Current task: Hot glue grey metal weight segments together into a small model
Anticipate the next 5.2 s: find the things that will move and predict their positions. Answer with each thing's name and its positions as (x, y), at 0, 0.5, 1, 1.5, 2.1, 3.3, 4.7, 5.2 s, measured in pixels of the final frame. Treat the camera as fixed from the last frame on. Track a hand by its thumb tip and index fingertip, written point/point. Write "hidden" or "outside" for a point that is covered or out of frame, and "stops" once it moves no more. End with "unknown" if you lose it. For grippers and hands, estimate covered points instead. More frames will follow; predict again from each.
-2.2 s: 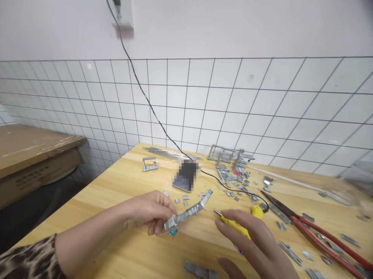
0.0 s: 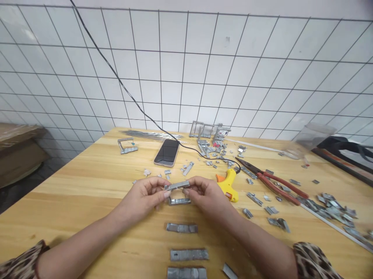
right hand: (183, 191)/(182, 190) (186, 195)/(183, 193) (187, 203)/(184, 194) (183, 199)/(178, 189) (181, 197)/(182, 195) (182, 196)/(188, 198) (181, 196)/(188, 190) (182, 204)/(184, 193)

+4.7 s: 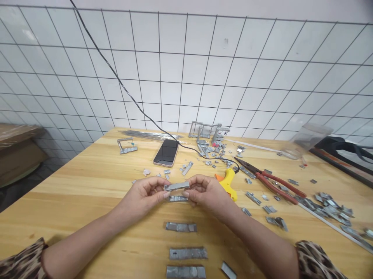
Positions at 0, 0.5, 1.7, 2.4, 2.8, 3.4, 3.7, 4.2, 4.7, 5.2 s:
bent grey metal segment frame: (178, 191) (178, 191) (178, 190) (177, 190) (176, 188) (177, 190) (176, 189) (159, 169) (131, 153) (128, 153)
left hand: (173, 194)/(172, 188) (173, 194)/(172, 188) (172, 194)/(172, 187) (171, 191)/(172, 186) (170, 189)/(171, 184) (170, 191)/(171, 187) (170, 192)/(171, 187) (153, 172)/(152, 168) (126, 150)/(126, 149) (121, 148)/(122, 146)
right hand: (180, 195)/(187, 189) (181, 203)/(183, 193) (183, 199)/(185, 194) (183, 199)/(181, 183) (184, 198)/(182, 181) (183, 196)/(185, 194) (183, 196)/(182, 184) (186, 192)/(187, 174) (187, 190)/(186, 176) (187, 192)/(185, 179)

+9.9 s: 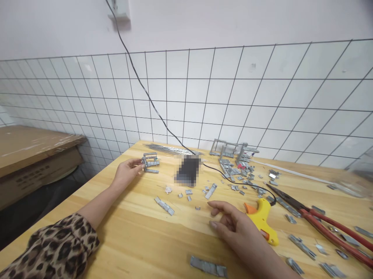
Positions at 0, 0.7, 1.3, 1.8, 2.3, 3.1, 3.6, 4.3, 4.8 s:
bent grey metal segment frame: (150, 166) (151, 167) (149, 165) (148, 166) (146, 166) (142, 166) stops

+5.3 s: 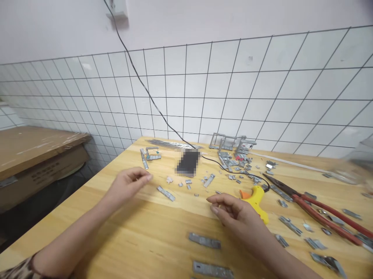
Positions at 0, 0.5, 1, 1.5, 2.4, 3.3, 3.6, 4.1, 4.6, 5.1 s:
grey metal weight strip with a hole: (213, 270) (213, 270) (214, 267) (213, 268) (216, 266) (209, 258) (208, 258) (208, 253) stops
wide grey metal weight strip: hidden outside outside outside outside outside outside (214, 273) (217, 269) (210, 263)
short grey metal weight segment: hidden outside (278, 254) stops
left hand: (151, 175)/(149, 180) (186, 222)/(194, 228) (198, 240)/(207, 242) (197, 238)/(207, 239) (206, 264)/(217, 273) (197, 255)/(202, 261) (197, 250)/(205, 243) (196, 252)/(208, 247) (200, 268)/(207, 245) (196, 259)/(207, 249)
right hand: (211, 207)/(207, 204) (239, 248)/(236, 258) (244, 278)/(231, 277) (238, 276)/(228, 275) (234, 273)/(224, 275) (225, 276)/(223, 273) outside (225, 275)/(223, 276) (234, 272)/(233, 270) (231, 272)/outside

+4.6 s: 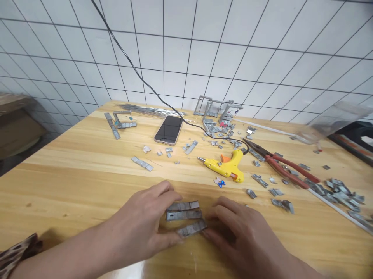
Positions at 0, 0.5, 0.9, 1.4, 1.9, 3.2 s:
wide grey metal weight strip: (192, 229) (185, 224) (186, 224) (186, 224) (186, 224) (186, 218)
left hand: (175, 232)/(183, 211) (171, 225)/(183, 214) (170, 228)/(185, 215) (171, 227)/(183, 214) (173, 228)/(182, 217) (170, 196)/(180, 203)
right hand: (207, 227)/(207, 226) (204, 227)/(209, 234) (210, 227)/(204, 215) (210, 226)/(199, 211) (199, 230)/(193, 210) (201, 219)/(198, 220)

